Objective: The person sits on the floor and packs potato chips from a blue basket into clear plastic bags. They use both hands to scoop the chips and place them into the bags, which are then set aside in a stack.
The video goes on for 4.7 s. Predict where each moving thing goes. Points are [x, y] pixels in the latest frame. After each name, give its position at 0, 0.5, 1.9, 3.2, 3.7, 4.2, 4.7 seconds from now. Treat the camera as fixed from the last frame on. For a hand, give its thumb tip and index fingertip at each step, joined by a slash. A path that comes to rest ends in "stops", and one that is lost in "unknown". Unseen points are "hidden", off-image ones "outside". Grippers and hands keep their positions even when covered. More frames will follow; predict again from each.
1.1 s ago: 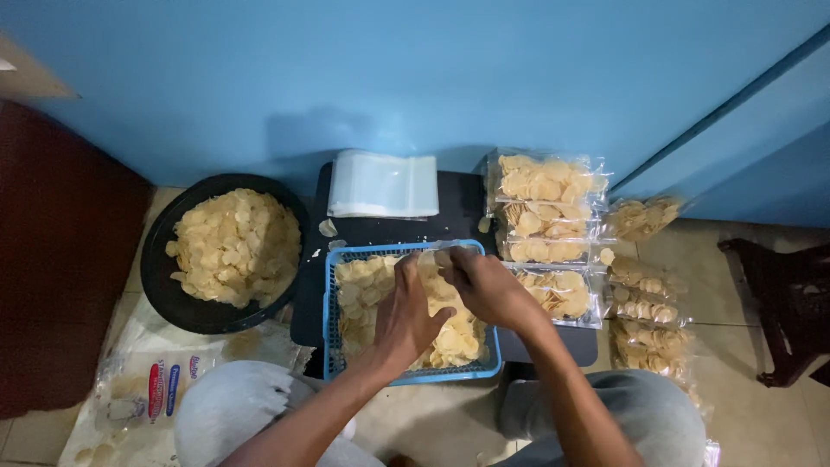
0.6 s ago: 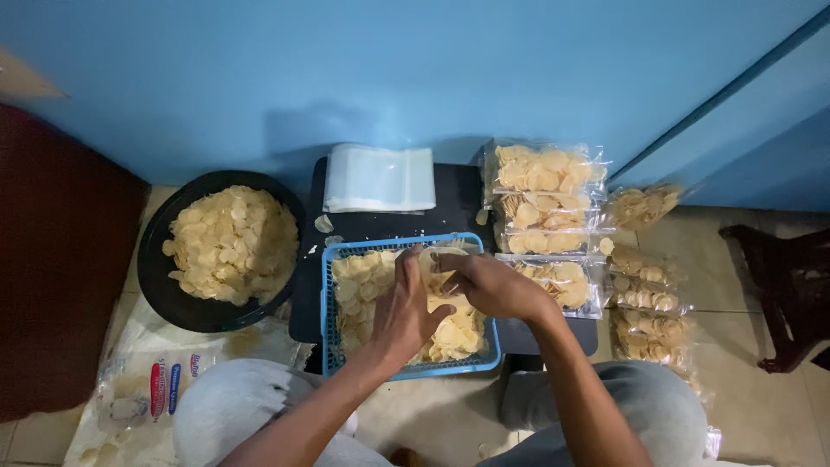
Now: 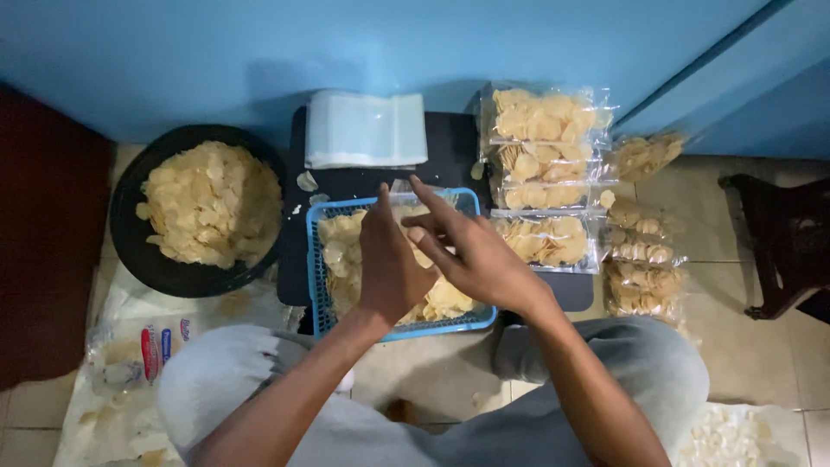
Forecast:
clear plastic bag partly filled with chips: [414, 221] [424, 225] [429, 227] [439, 235] [435, 237] [429, 224] [422, 223]
left hand: [440, 262]/[381, 188] [440, 263]/[383, 186] [449, 270]/[400, 193] [424, 266]/[417, 210] [458, 280]/[417, 193] [432, 267]/[398, 187] [436, 262]/[391, 189]
right hand: [417, 239]/[411, 187] [443, 303]/[435, 278] [452, 214]/[455, 210] [452, 243]/[442, 219] [430, 247]/[412, 232] [469, 268]/[466, 268] [452, 258]/[465, 268]

